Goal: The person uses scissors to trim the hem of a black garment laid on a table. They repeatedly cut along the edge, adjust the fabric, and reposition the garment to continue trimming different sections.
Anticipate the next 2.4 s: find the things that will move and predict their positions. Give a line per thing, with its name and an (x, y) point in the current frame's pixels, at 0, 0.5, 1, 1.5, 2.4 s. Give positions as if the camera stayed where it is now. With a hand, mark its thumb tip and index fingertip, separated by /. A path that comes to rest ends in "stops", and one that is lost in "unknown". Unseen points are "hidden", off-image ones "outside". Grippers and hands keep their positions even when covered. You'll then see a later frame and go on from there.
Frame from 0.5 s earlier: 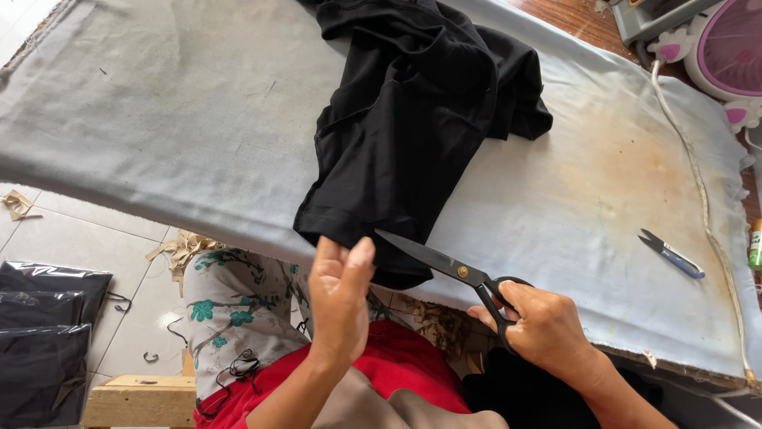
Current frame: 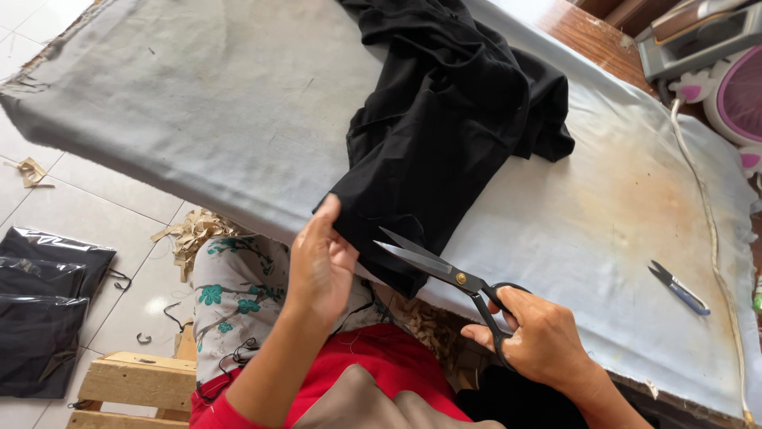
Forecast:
black garment: (443, 131) (412, 124) stops
large black tailor scissors: (461, 279) (464, 304) (449, 301) (442, 288) (441, 280)
left hand: (331, 203)/(340, 189) (315, 218)/(336, 218) (317, 235)/(350, 213) (337, 243)/(335, 254) (361, 269)/(353, 216)
right hand: (468, 331)/(501, 318) (469, 364)/(507, 353) (450, 353)/(485, 346) (447, 334)/(486, 340) (445, 328)/(482, 321)

